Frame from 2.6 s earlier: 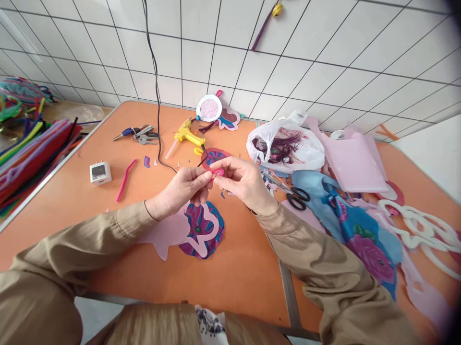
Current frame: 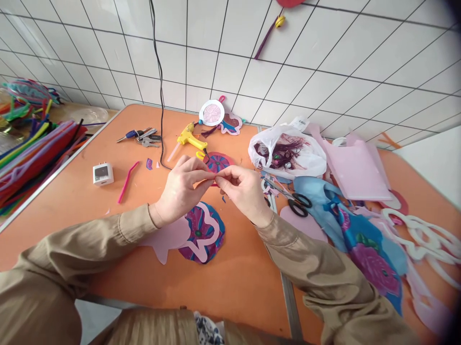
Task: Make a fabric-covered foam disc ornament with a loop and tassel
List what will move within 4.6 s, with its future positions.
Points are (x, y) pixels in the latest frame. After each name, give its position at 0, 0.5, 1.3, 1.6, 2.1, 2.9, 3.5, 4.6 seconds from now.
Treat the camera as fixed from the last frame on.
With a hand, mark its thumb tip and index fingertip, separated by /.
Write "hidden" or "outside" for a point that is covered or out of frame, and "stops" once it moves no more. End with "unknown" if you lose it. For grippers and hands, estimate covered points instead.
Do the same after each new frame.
left hand: (213, 176)/(217, 180) (206, 178)/(209, 185) (208, 171)/(212, 171) (206, 173)/(203, 181) (211, 178)/(209, 186) (224, 186)/(217, 192) (216, 183)/(207, 194) (215, 185)/(202, 195)
right hand: (214, 177)/(215, 183) (214, 179)/(214, 186) (220, 172)/(220, 177) (216, 174)/(214, 181) (217, 176)/(214, 180) (214, 177)/(213, 171) (215, 177)/(214, 175) (223, 175)/(216, 179)

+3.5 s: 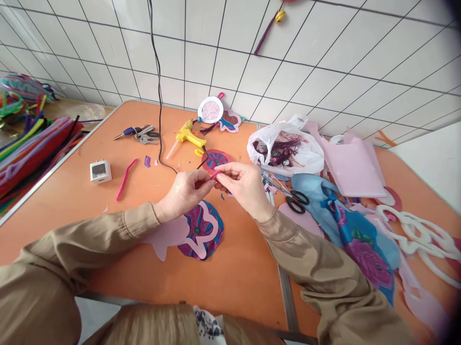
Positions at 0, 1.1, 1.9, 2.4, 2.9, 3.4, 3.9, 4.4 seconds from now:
left hand: (215, 180)/(206, 191) (214, 182)/(200, 192) (219, 186)/(206, 195) (223, 181)/(209, 190) (226, 187)/(211, 195) (223, 182)/(211, 192) (218, 176)/(215, 190) (219, 176)/(205, 191)
right hand: (214, 174)/(212, 172) (222, 172)/(215, 177) (220, 172)/(213, 176) (218, 168)/(217, 168) (217, 172)/(222, 183) (219, 172)/(222, 180) (218, 171)/(222, 180) (213, 175)/(214, 174)

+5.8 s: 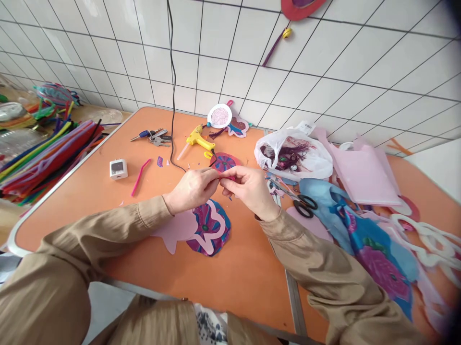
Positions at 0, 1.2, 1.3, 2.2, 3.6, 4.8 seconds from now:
small pink pipe-cleaner loop: (224, 176) (226, 181) (225, 181) (231, 175) (235, 209) (240, 218)
pink foam fish cutout: (175, 228) (175, 228) (175, 228) (175, 228) (174, 223) (213, 189)
left hand: (215, 178)/(213, 189) (223, 182)/(224, 184) (223, 182)/(221, 187) (233, 180)/(219, 185) (187, 208)/(192, 199) (199, 148)/(203, 160)
right hand: (216, 181)/(219, 179) (224, 181)/(234, 189) (222, 181)/(232, 189) (220, 183)/(222, 175) (239, 215)/(241, 217) (224, 186)/(234, 188)

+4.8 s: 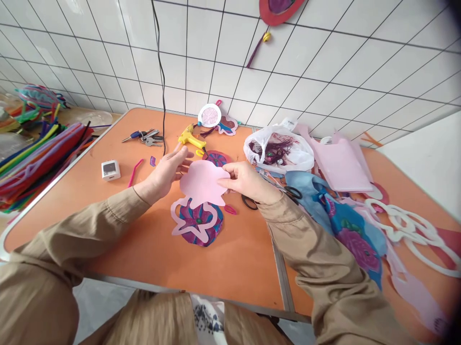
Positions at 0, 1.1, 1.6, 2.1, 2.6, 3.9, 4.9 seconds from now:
small pink pipe-cleaner loop: (230, 210) (230, 210) (230, 210) (230, 210) hidden (227, 212) (229, 180)
pink foam fish cutout: (205, 183) (210, 196) (212, 191) (216, 196) (224, 184) (205, 181) (220, 201)
left hand: (190, 146)/(195, 158) (219, 179)/(211, 182) (200, 153)/(207, 174) (219, 187)/(214, 189) (217, 176)/(202, 179) (206, 170)/(207, 169) (219, 192)/(219, 188)
right hand: (216, 181)/(225, 183) (216, 171)/(222, 177) (217, 165)/(225, 173) (233, 162)/(233, 169) (229, 165)/(232, 167) (229, 212)/(233, 215) (224, 178)/(229, 179)

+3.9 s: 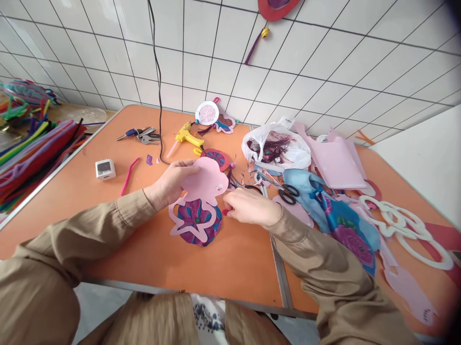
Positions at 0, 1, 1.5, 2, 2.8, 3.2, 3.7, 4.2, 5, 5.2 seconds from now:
small pink pipe-cleaner loop: (226, 211) (228, 179) (236, 205) stops
pink foam fish cutout: (204, 180) (219, 201) (201, 213) (201, 218) (197, 233) stops
yellow hot glue gun: (186, 135) (186, 135) (186, 135) (182, 135) (222, 104) (227, 142) (222, 155) (223, 154) (234, 147) (252, 140)
white-rimmed round ornament with tassel: (207, 113) (207, 113) (207, 113) (207, 113) (207, 113) (178, 138) (182, 119) (186, 94) (207, 107) (206, 108)
left hand: (205, 169)/(206, 168) (218, 191)/(218, 187) (204, 198)/(204, 202) (207, 206)/(206, 208) (174, 155)/(174, 160) (175, 137)/(171, 129) unknown
right hand: (228, 211)/(232, 214) (223, 177)/(228, 178) (220, 172)/(219, 172) (189, 142)/(186, 134) (221, 124)/(219, 100) (223, 167)/(222, 142) (217, 177)/(220, 152) (217, 176)/(219, 151) (227, 168)/(221, 155) (244, 157)/(238, 153)

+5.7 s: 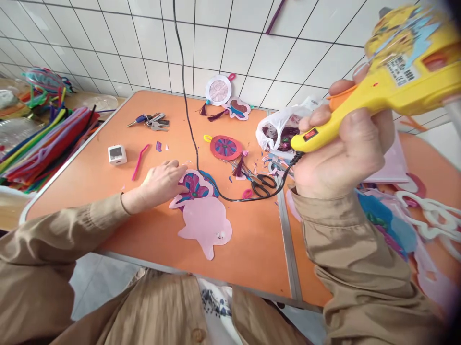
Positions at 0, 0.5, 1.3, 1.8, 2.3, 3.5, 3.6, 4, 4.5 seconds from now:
pink foam fish cutout: (205, 223) (206, 225) hidden (247, 163) (219, 137) (218, 141) stops
yellow hot glue gun: (393, 77) (416, 78) (395, 82) (295, 124) hidden (276, 159) stops
left hand: (185, 187)/(186, 173) (193, 208)/(190, 200) (227, 161)/(221, 163) (251, 144)/(244, 154) (231, 125)/(230, 133) (241, 127)/(243, 138) stops
right hand: (342, 115)/(334, 99) (353, 113)/(349, 93) (336, 104)/(339, 90) (256, 144)/(259, 127) unknown

